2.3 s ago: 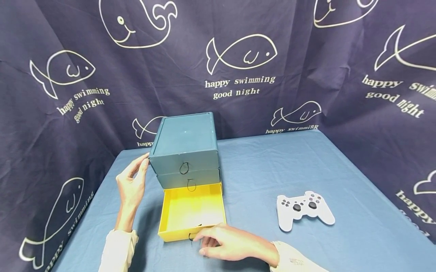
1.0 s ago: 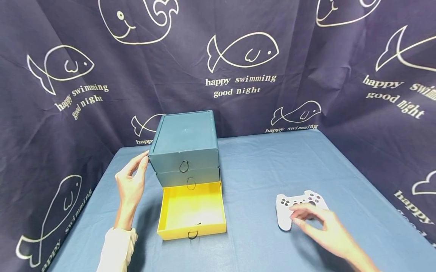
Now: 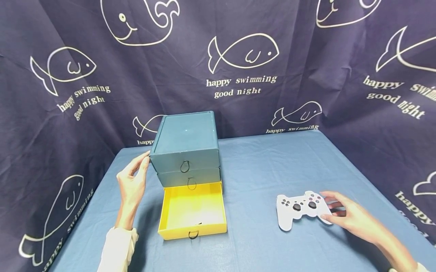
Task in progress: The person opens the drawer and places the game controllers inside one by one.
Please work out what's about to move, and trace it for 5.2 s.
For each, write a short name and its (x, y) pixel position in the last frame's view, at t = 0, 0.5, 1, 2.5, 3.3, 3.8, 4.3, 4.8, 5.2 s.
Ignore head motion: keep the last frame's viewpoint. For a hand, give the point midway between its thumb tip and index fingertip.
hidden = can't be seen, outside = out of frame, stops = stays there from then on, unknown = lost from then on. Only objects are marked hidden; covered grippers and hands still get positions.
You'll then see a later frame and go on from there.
white game controller: (304, 205) (304, 205) (303, 205) (282, 197) (249, 197) (228, 195) (214, 196) (204, 198) (197, 199)
right hand: (326, 205) (322, 205) (321, 208) (304, 201) (270, 199) (250, 197) (236, 196) (226, 199) (219, 200)

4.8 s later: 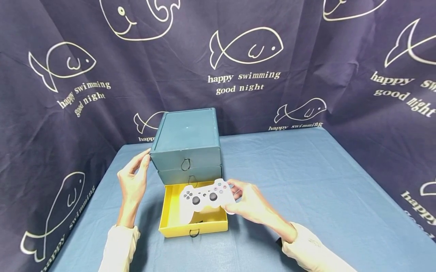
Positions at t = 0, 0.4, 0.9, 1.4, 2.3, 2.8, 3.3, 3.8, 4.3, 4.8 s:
white game controller: (205, 197) (198, 199) (194, 200) (193, 201) (192, 202) (192, 204) (191, 208) stops
right hand: (227, 198) (220, 199) (216, 201) (213, 202) (211, 202) (211, 204) (211, 200) (208, 211) (203, 240) (196, 242)

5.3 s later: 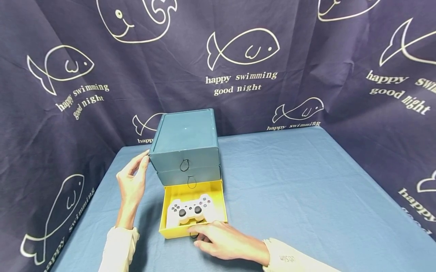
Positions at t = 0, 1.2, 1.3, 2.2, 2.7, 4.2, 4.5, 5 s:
yellow drawer with loop handle: (193, 218) (192, 217) (192, 216) (192, 210) (193, 209) (191, 198) stops
right hand: (194, 242) (194, 238) (195, 238) (195, 229) (194, 225) (194, 207) (194, 206) (194, 202)

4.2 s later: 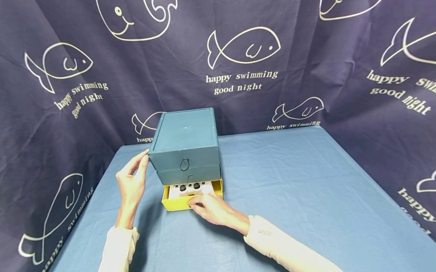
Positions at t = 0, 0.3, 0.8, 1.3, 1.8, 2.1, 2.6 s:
yellow drawer with loop handle: (191, 197) (192, 196) (192, 194) (192, 192) (192, 190) stops
right hand: (194, 207) (194, 205) (194, 202) (193, 198) (193, 195) stops

